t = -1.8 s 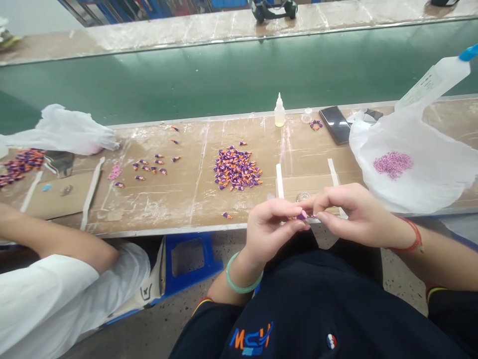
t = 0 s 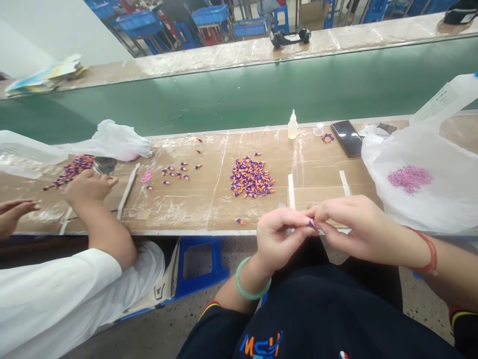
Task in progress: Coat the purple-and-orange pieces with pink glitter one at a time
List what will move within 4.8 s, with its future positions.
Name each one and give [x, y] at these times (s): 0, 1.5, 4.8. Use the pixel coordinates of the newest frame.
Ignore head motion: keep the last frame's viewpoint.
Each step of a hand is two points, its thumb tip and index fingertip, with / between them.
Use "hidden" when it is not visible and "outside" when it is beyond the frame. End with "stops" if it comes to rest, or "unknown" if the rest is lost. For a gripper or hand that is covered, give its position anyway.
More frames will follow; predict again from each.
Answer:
purple-and-orange piece: [311, 223] [283, 211] hidden
left hand: [316, 232]/[313, 226] [289, 220]/[285, 215] [268, 202]/[267, 204]
right hand: [322, 223]/[323, 235] [294, 211]/[294, 221] [414, 180]/[410, 186]

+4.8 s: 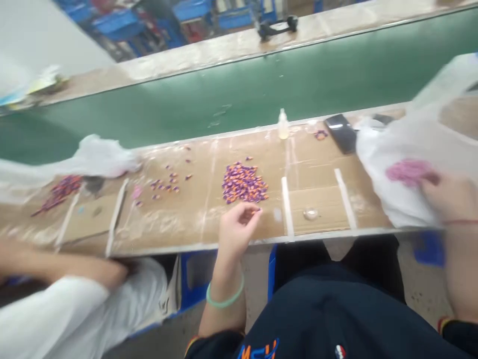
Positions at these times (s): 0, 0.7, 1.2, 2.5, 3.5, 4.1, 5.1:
purple-and-orange piece: [259, 209] [287, 214] [288, 213] [297, 218] [346, 234] [345, 243] [334, 231]
left hand: [263, 213]/[263, 214] [290, 217]/[285, 215] [290, 216]/[284, 214] [295, 218]/[293, 219] [346, 228]/[345, 206] [346, 235]/[345, 204] [340, 223]/[330, 232]
right hand: [420, 174]/[416, 181] [432, 170]/[436, 170] [427, 171]/[427, 169] [426, 185]/[423, 185] [348, 208]/[346, 206] [347, 204]/[342, 209] [346, 225]/[339, 232]

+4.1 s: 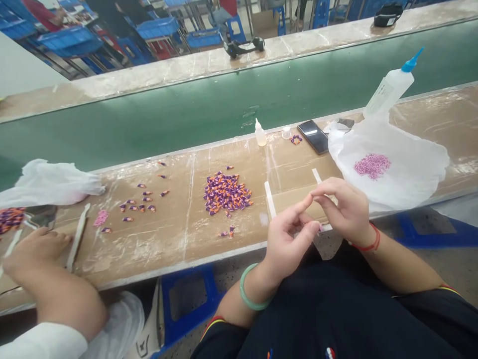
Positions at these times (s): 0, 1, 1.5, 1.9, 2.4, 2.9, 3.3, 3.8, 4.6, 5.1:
purple-and-orange piece: [319, 230] [308, 221] [305, 223] [283, 222] [278, 233] [276, 227] [281, 230] [284, 228] [285, 225] [286, 219]
left hand: [318, 223]/[316, 196] [312, 213]/[306, 224] [305, 222]/[304, 232] [284, 219]/[284, 222] [282, 235]/[279, 235] [277, 233]/[277, 228] [281, 237]/[280, 229] [284, 235]/[282, 227] [286, 230]/[283, 226] [288, 225]/[285, 222]
right hand: [317, 196]/[312, 200] [317, 214]/[312, 221] [315, 219]/[317, 227] [308, 215]/[313, 223] [301, 211]/[307, 214] [292, 214]/[299, 221] [294, 228]/[296, 236] [294, 228]/[290, 237] [292, 225]/[289, 233] [295, 220]/[292, 230]

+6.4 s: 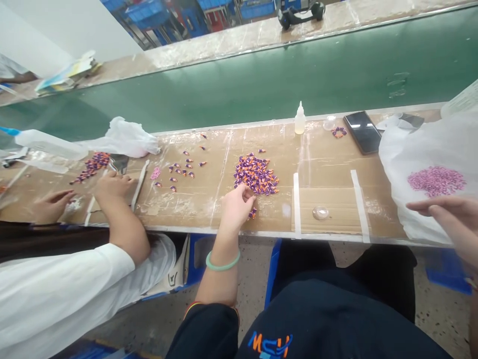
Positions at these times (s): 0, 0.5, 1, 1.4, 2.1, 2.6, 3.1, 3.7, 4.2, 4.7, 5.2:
purple-and-orange piece: hidden [254, 198] [278, 217] [286, 217] [290, 219] [332, 229] [374, 234] [367, 231] [361, 231] [356, 230] [342, 233]
left hand: [253, 198]/[252, 196] [252, 199]/[254, 199] [278, 216]/[276, 219] [284, 218]/[278, 215] [289, 218]/[283, 217] [333, 222]/[330, 225] [388, 229]/[377, 233] [373, 220]/[364, 224] [365, 220]/[357, 229] [363, 219]/[353, 226] [351, 220]/[340, 230]

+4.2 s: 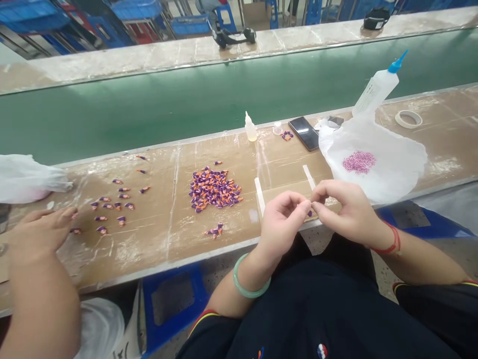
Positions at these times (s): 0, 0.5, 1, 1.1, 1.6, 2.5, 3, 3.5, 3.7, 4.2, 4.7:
purple-and-orange piece: [310, 212] [307, 213] [296, 219] [294, 218] [296, 216] [264, 223] [266, 222] [277, 223] [278, 222] [280, 222] [276, 220]
left hand: [310, 202]/[308, 212] [308, 201]/[305, 210] [300, 206]/[296, 217] [298, 206]/[294, 216] [296, 211]/[293, 222] [267, 226]/[265, 226] [266, 227]/[266, 222] [278, 230]/[276, 223] [279, 228]/[279, 223] [282, 228]/[281, 226] [277, 227]/[275, 223]
right hand: [316, 205]/[316, 210] [314, 202]/[317, 209] [303, 212]/[301, 220] [306, 209]/[300, 216] [305, 210]/[306, 216] [292, 208]/[296, 211] [281, 210]/[289, 215] [288, 219]/[297, 227] [289, 218]/[295, 228] [290, 219]/[299, 225] [289, 218]/[295, 224]

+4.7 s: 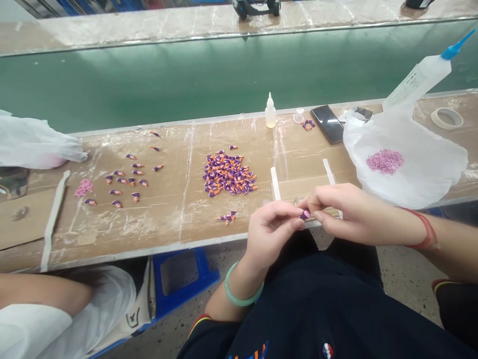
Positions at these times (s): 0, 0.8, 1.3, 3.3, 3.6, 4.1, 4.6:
purple-and-orange piece: hidden hidden hidden [216, 194] [213, 185] [247, 210] [302, 221]
left hand: [306, 222]/[304, 217] [304, 224]/[302, 219] [305, 223]/[302, 219] [214, 195]/[215, 196] [213, 191]/[212, 188] [247, 211]/[240, 212] [299, 220]/[299, 223]

